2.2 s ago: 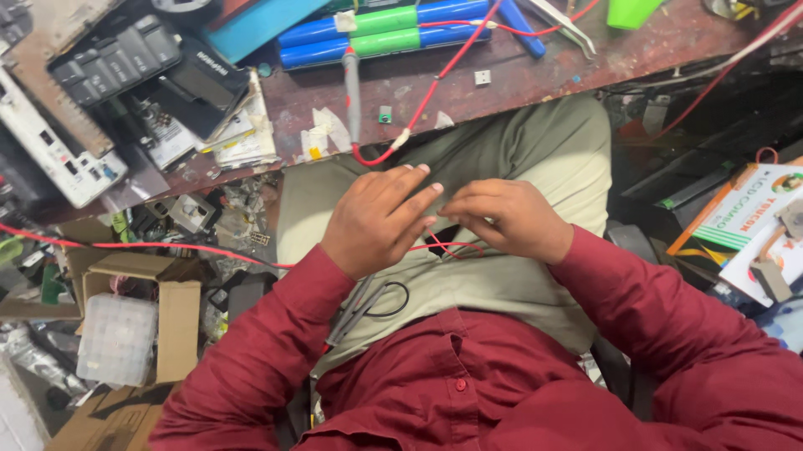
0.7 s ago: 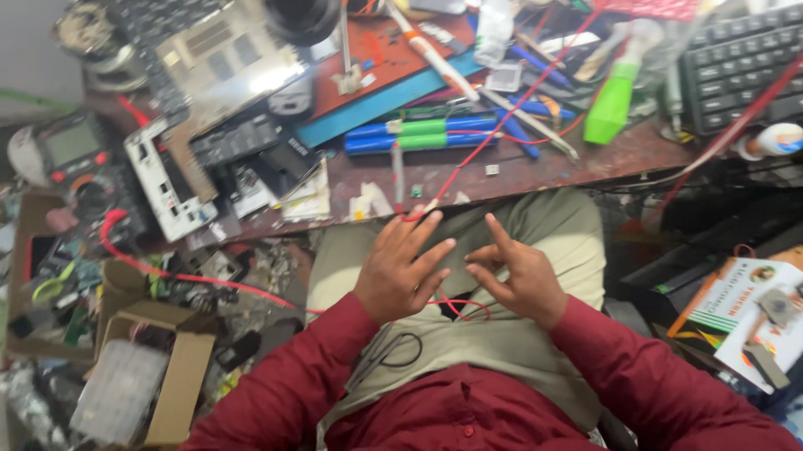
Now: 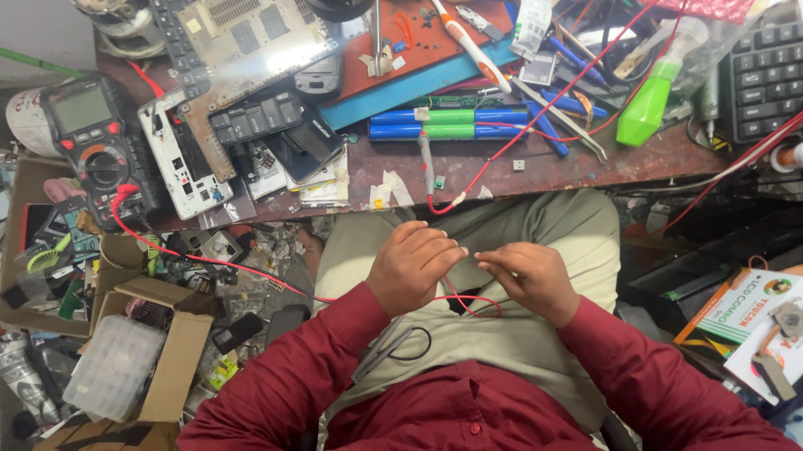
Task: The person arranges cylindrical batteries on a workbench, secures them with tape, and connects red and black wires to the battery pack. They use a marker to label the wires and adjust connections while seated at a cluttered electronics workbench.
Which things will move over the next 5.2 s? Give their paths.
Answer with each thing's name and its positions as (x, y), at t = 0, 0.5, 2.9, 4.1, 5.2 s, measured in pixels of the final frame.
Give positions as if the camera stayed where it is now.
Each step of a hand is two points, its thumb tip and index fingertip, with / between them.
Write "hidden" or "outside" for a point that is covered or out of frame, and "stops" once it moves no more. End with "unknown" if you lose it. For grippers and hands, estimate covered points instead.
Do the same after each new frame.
gray test probe with red lead: (427, 163) (427, 163) hidden (416, 47) (429, 92)
left hand: (448, 262)/(463, 251) (466, 280)/(465, 256) (427, 77)/(408, 47) (426, 94)/(406, 73) (432, 110)/(418, 67)
right hand: (482, 266)/(480, 257) (487, 269)/(482, 262) (476, 300)/(476, 292) (475, 300)/(475, 292) (433, 117)/(438, 110)

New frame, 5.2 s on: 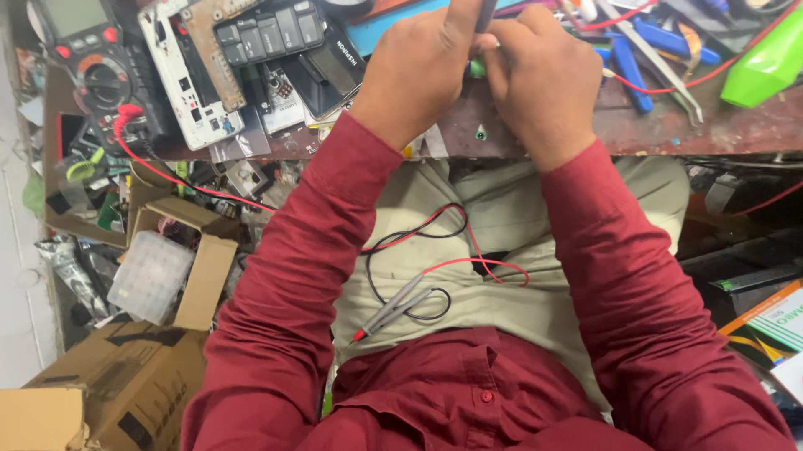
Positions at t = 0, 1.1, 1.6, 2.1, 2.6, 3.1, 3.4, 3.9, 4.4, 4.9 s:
gray test probe with red lead: (486, 13) (486, 18) (436, 25) (439, 46) (479, 69) outside outside outside outside outside
left hand: (486, 37)/outside (483, 40)/(479, 8) (461, 32)/(444, 18) (458, 51)/(443, 21) (463, 70)/(470, 21) (481, 39)/outside (488, 19)/(489, 8) outside (482, 50)/(459, 20) (468, 135)/(456, 128)
right hand: (486, 47)/(494, 38) (484, 57)/(496, 48) (490, 39)/(489, 32) (495, 37)/(492, 32) (492, 47)/(493, 30) (508, 55)/(504, 52) (501, 49)/(502, 49) (496, 55)/(493, 31) (518, 134)/(528, 95) (526, 216)/(530, 196)

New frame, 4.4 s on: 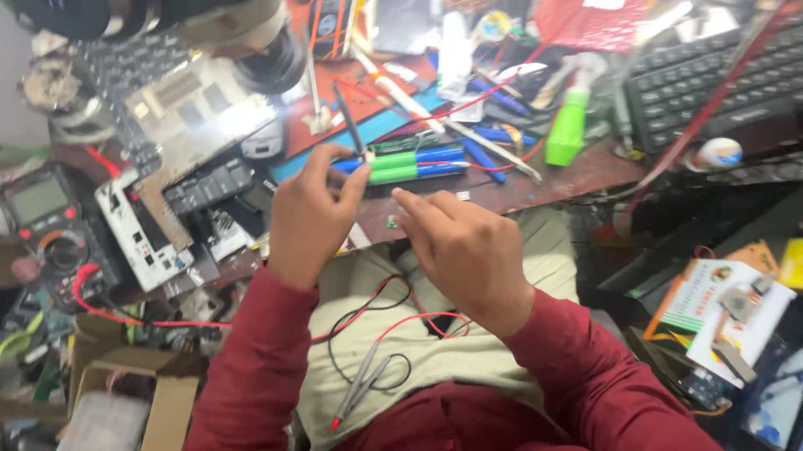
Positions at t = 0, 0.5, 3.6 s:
left hand: (366, 170)/(346, 154) (375, 227)/(366, 224) (398, 237)/(383, 222)
right hand: (399, 221)/(397, 195) (439, 277)/(436, 261) unknown

